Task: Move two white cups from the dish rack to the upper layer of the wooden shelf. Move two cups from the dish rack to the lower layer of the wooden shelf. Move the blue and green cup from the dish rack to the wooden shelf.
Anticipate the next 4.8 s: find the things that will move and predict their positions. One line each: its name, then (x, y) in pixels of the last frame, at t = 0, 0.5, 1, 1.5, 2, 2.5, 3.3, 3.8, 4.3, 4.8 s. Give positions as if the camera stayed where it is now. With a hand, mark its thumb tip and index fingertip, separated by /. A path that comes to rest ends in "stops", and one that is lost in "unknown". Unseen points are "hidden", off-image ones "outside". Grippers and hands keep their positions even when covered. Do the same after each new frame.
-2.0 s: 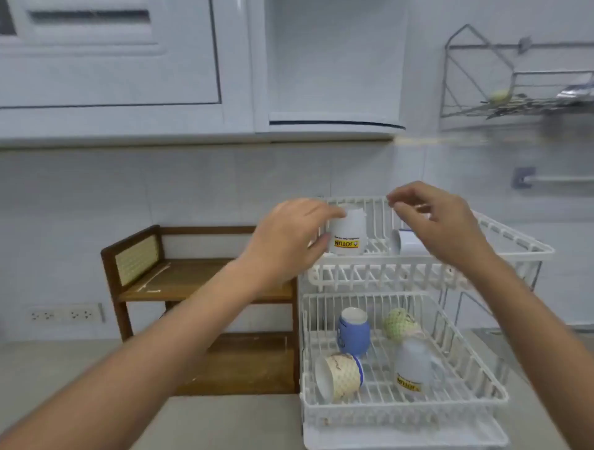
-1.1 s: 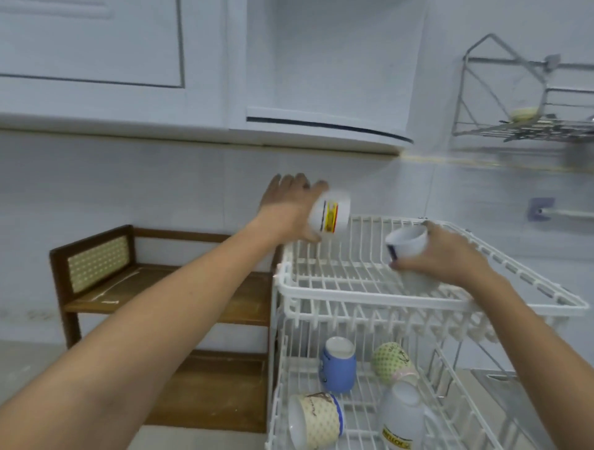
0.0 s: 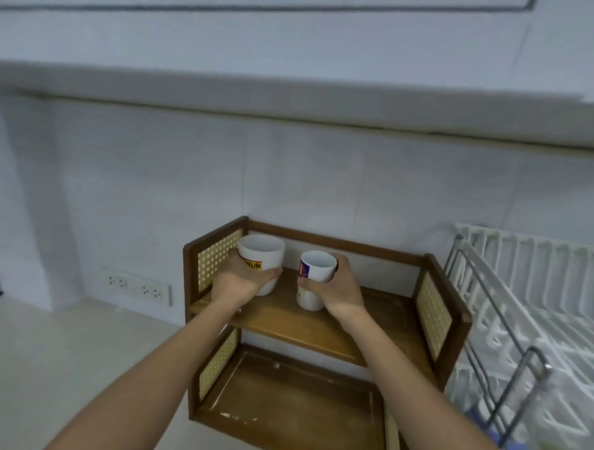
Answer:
cream patterned mug: outside outside outside outside outside outside (253, 372) (251, 373) (244, 375) (244, 375)
smaller white Jotun mug: outside outside outside outside outside outside (295, 382) (296, 385) stops
blue mug: (490, 427) (490, 427) (490, 427) (490, 427) (490, 427) (490, 427) (490, 427) (490, 427) (490, 427) (499, 438)
left hand: (283, 267)/(256, 253) (279, 274)/(247, 253) outside outside outside outside (263, 377)/(253, 347) (251, 397)/(246, 354) outside outside
right hand: (297, 280)/(323, 258) (311, 302)/(335, 276) outside outside outside outside (277, 396)/(309, 361) (295, 413)/(321, 372) outside outside

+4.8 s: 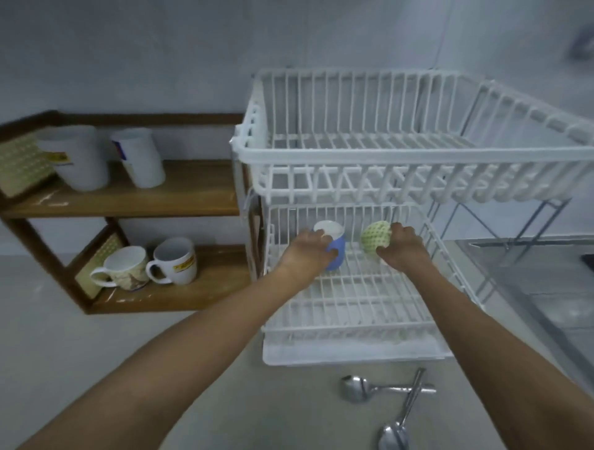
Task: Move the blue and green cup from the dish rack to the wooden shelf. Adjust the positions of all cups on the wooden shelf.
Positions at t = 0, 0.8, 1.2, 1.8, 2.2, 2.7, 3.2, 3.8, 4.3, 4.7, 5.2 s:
blue mug: (330, 244) (345, 256) (329, 297) (127, 301) (153, 278) (163, 264) (208, 261) (223, 263) (206, 261) stops
green checkered mug: (377, 238) (381, 242) (398, 278) (188, 277) (195, 151) (193, 155) (184, 159) stops
left hand: (317, 257)/(330, 247) (331, 245)/(342, 241) (344, 343)/(317, 272) (149, 314)/(99, 291) (170, 288)/(123, 259) (178, 276)/(140, 246) (222, 273)/(189, 244) (234, 282)/(206, 255) (56, 166)/(45, 138) (83, 153)/(71, 113) (89, 150)/(66, 120)
right hand: (377, 249)/(396, 230) (366, 254)/(396, 234) (384, 291)/(390, 265) (140, 328)/(193, 244) (156, 159)/(218, 135) (176, 169)/(216, 135) (201, 357)/(219, 324) (200, 359)/(220, 328) (107, 198)/(101, 188) (107, 148)/(135, 138) (115, 147)/(130, 125)

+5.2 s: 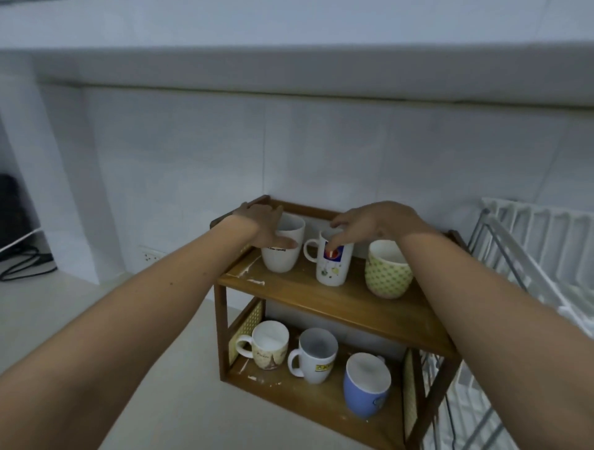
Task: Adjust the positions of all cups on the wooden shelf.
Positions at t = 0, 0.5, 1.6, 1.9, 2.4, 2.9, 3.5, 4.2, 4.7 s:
large white Jotun mug: (282, 244) (275, 229) (282, 240) stops
cream patterned mug: (269, 344) (269, 344) (269, 344) (269, 344) (274, 345) (280, 339) (276, 335) (280, 336) (273, 331)
left hand: (298, 241)/(281, 208) (348, 247)/(341, 229) (301, 236)/(283, 203) (270, 328)/(272, 313) (282, 345)/(264, 324) (280, 341)/(285, 307) (330, 366)/(323, 323) (276, 347)/(270, 335) (297, 363)/(305, 326)
right hand: (327, 247)/(333, 223) (384, 275)/(379, 242) (330, 221)/(328, 209) (316, 359)/(306, 354) (312, 368)/(306, 323) (312, 361)/(328, 341) (359, 391)/(355, 355) (310, 365)/(323, 327) (344, 372)/(355, 352)

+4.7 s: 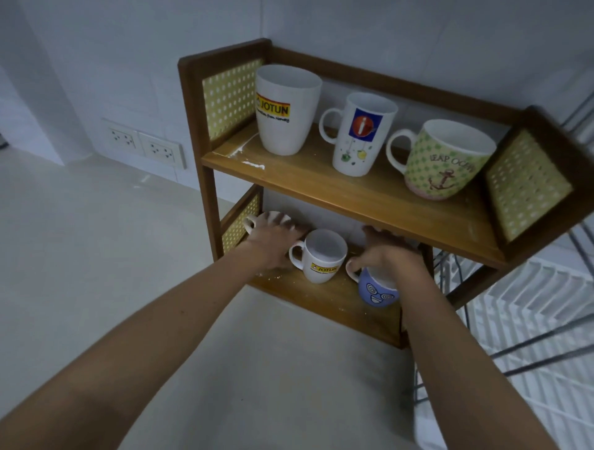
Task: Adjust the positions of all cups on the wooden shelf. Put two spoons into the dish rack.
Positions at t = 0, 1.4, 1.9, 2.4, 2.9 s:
cream patterned mug: (273, 226) (293, 261) stops
blue mug: (379, 285) (399, 297) stops
left hand: (298, 260)/(309, 223) outside outside outside (587, 444)/outside
right hand: (350, 271)/(362, 252) outside outside outside outside

